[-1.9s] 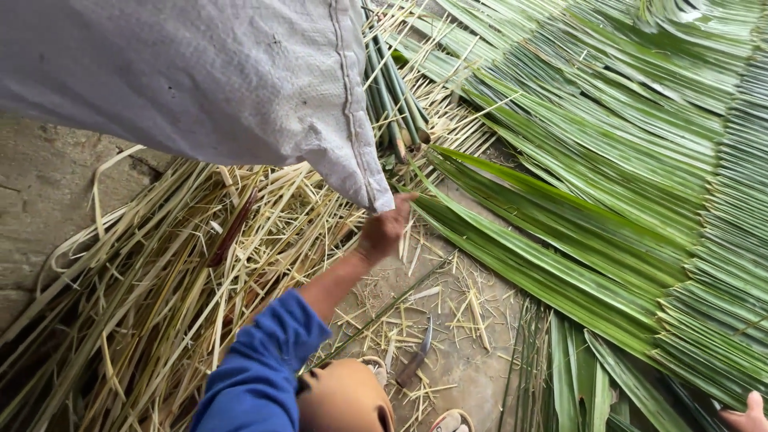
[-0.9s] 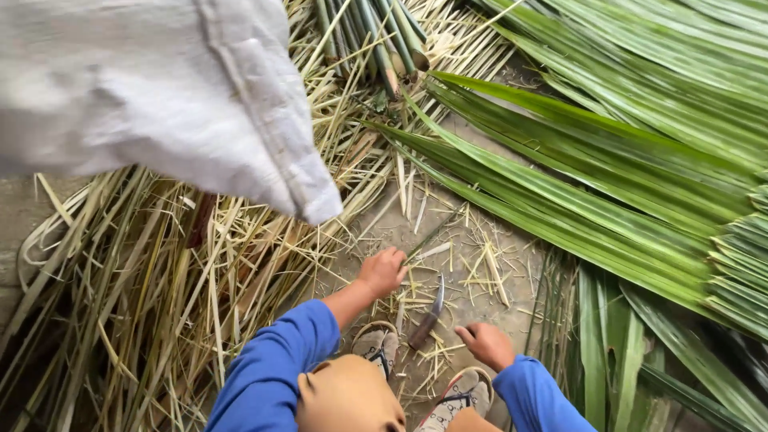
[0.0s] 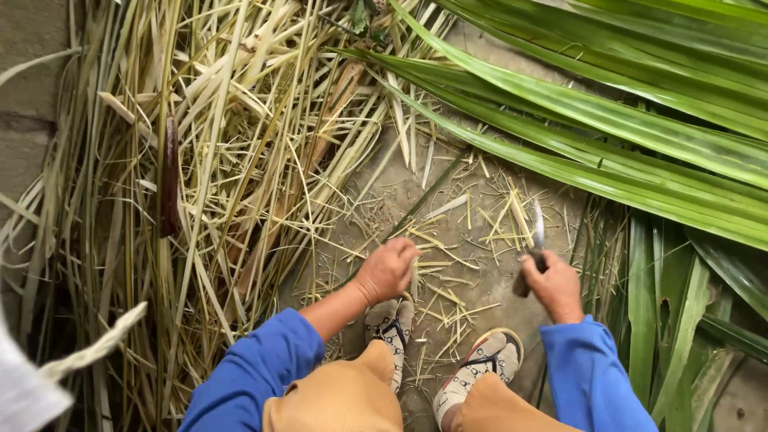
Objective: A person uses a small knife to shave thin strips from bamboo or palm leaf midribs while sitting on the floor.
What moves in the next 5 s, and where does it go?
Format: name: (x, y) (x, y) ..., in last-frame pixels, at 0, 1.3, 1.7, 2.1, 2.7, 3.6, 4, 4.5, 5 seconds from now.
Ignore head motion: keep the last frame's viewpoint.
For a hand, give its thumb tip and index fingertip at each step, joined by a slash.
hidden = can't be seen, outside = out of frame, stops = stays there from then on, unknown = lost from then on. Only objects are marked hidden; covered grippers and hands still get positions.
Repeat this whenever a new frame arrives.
small knife with wooden handle: (534, 250) (501, 272) (501, 272) (501, 272) (489, 276) (531, 263) stops
bunch of pale shavings: (492, 222) (492, 222) (492, 222) (492, 221) (437, 253) (426, 236) (426, 225) (435, 243) (449, 243)
left hand: (406, 266)/(418, 252) (395, 270)/(397, 236) (391, 270)/(392, 235) (393, 273)/(390, 235) (371, 284)/(368, 246) (380, 280)/(383, 273) (369, 283)/(379, 259) (378, 262)/(422, 229) (410, 245)/(430, 229)
right hand: (521, 263)/(531, 269) (595, 281)/(607, 269) (561, 242)/(590, 229) (506, 192)/(522, 203) (502, 290)/(504, 268) (433, 268)/(432, 265) (449, 222)/(460, 195) (471, 273)/(476, 235) (478, 249)/(480, 236)

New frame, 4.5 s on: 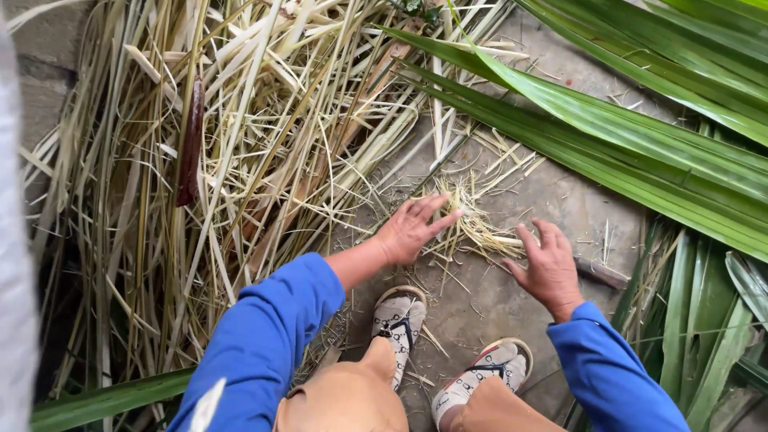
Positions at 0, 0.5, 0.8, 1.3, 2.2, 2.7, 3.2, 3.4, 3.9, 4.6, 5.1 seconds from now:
small knife with wooden handle: (583, 266) (583, 266) (583, 266) (583, 266) (558, 256) (559, 255) (580, 251) (585, 262) (571, 294) (564, 292) (553, 306)
long thin green bamboo strip: (414, 188) (414, 188) (414, 188) (414, 188) (414, 188) (435, 165) (438, 264) (452, 281) (508, 270) (496, 271) (493, 269)
left hand: (408, 235)/(460, 208) (443, 222)/(467, 209) (458, 234)/(464, 214) (466, 248)/(463, 233) (369, 160)/(369, 139) (441, 166)/(441, 164) (433, 274)/(433, 269) (444, 288)/(446, 284) (509, 272)/(515, 269) (495, 276)/(500, 278) (486, 275)/(499, 266)
right hand: (502, 261)/(516, 223) (513, 237)/(518, 224) (485, 238)/(489, 227) (470, 251)/(466, 242) (563, 261)/(575, 237) (563, 280)/(577, 260) (567, 255)/(569, 243) (588, 244)/(565, 224) (558, 263)/(533, 247) (566, 254)/(551, 243) (545, 275)/(528, 250)

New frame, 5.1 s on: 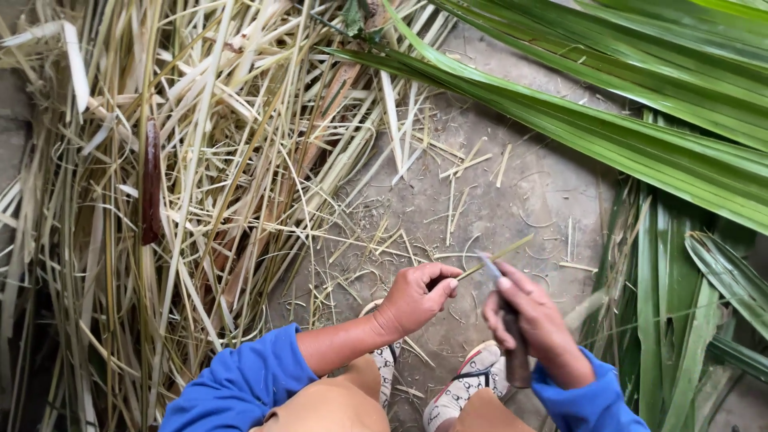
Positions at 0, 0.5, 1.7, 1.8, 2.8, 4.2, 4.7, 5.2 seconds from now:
small knife with wooden handle: (509, 313) (526, 294) (508, 305) (563, 292) (518, 309) (583, 270) (517, 312) (545, 298)
long thin green bamboo strip: (456, 280) (462, 277) (468, 276) (462, 288) (473, 281) (472, 295) (473, 284) (473, 269)
left hand: (450, 286)/(462, 275) (460, 282)/(464, 284) (467, 280)/(470, 279) (458, 291)/(457, 294) (473, 282)/(476, 284) (471, 291)/(475, 298) (471, 284)/(473, 290) (473, 273)/(476, 267)
right hand: (506, 280)/(490, 256) (518, 265)/(497, 247) (498, 272)/(485, 243) (577, 238)/(564, 240) (511, 270)/(505, 267) (582, 238)/(566, 210) (508, 284)/(493, 284) (545, 265)/(531, 236)

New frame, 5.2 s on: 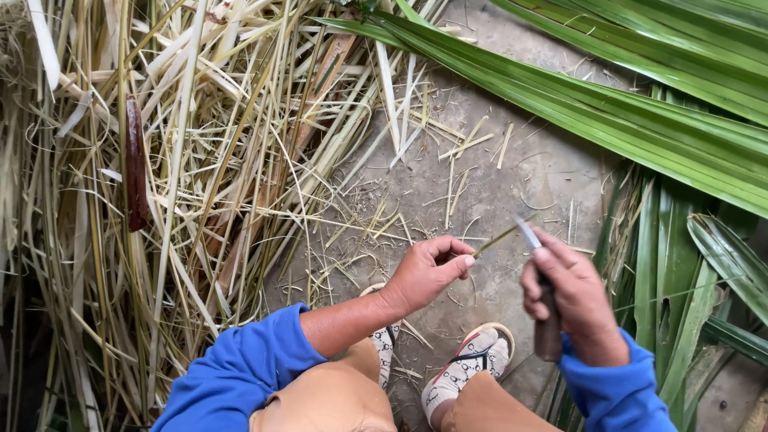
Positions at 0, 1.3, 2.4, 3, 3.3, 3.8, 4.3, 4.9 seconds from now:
small knife with wooden handle: (544, 286) (516, 298) (507, 305) (534, 298) (541, 285) (529, 295) (518, 304) (500, 299)
long thin green bamboo strip: (470, 257) (465, 266) (471, 264) (471, 269) (470, 271) (474, 268) (465, 246) (433, 253)
left hand: (470, 261)/(473, 255) (462, 264)/(474, 267) (465, 265)/(479, 270) (466, 268)/(478, 274) (466, 270)/(478, 277) (468, 268)/(481, 267) (478, 235)/(495, 234) (472, 224)/(482, 221)
right hand: (545, 252)/(529, 222) (511, 264)/(496, 238) (500, 270)/(486, 259) (536, 259)/(522, 237) (540, 246)/(521, 232) (524, 264)/(508, 243) (518, 274)/(500, 262) (504, 285)/(493, 286)

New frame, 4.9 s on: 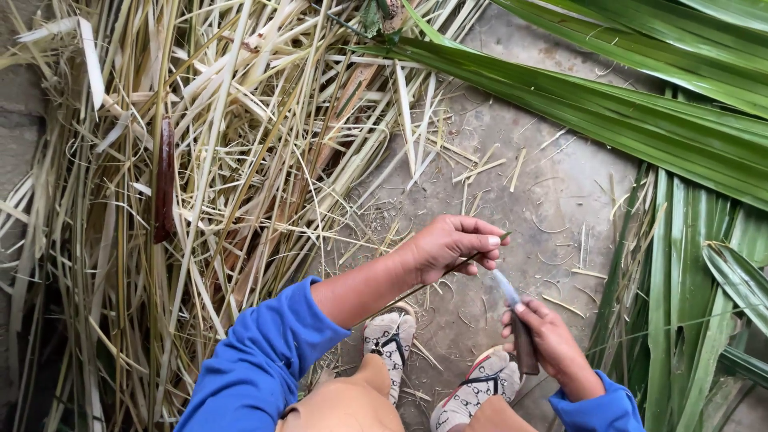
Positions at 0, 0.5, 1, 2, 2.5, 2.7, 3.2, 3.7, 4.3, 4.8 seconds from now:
small knife with wooden handle: (518, 319) (548, 318) (548, 320) (541, 323) (538, 322) (537, 322) (599, 313) (536, 335) stops
long thin green bamboo strip: (454, 269) (508, 292) (510, 304) (509, 303) (505, 306) (504, 306) (504, 300) (507, 299) (511, 301) (502, 288)
left hand: (493, 242)/(503, 239) (518, 296)/(527, 291) (518, 311)/(528, 305) (510, 304)/(518, 308) (506, 315)/(509, 316) (505, 315)/(508, 316) (502, 300)/(511, 305) (507, 297)/(508, 300) (510, 306)/(515, 307) (506, 285)/(513, 286)
right hand: (523, 305)/(512, 305) (543, 315)/(538, 274) (542, 323)/(527, 287) (526, 332)/(522, 280) (525, 334)/(513, 293) (525, 335)/(512, 294) (595, 294)/(590, 249) (521, 325)/(514, 281) (543, 297)/(538, 264) (536, 317)/(523, 274)

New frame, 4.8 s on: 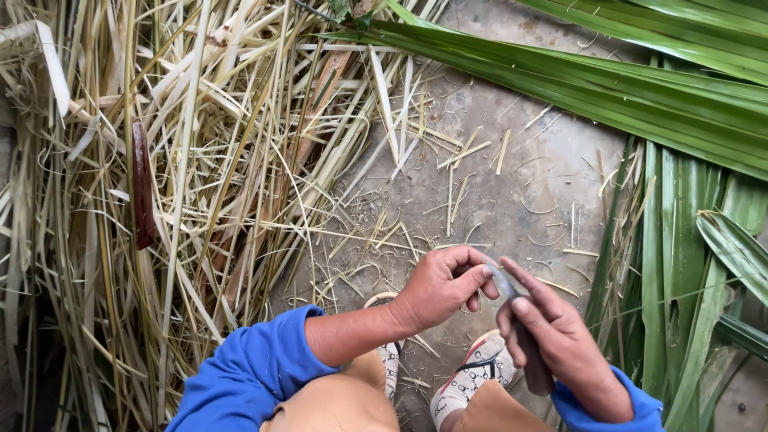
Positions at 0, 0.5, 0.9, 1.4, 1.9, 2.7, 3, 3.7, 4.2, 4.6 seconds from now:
left hand: (488, 272)/(496, 273) (483, 277)/(491, 277) (484, 274)/(489, 258) (474, 274)/(484, 271) (479, 273)/(484, 277) (476, 281)/(476, 281) (477, 279)/(479, 283) (479, 286)/(480, 290) (483, 288)/(483, 294) (474, 289)/(473, 294)
right hand: (521, 303)/(507, 258) (532, 290)/(523, 255) (519, 300)/(501, 267) (523, 289)/(506, 261) (511, 295)/(495, 263) (507, 296)/(498, 277) (504, 292)/(495, 277) (504, 293)/(497, 283) (510, 299)/(496, 283) (503, 296)/(495, 286)

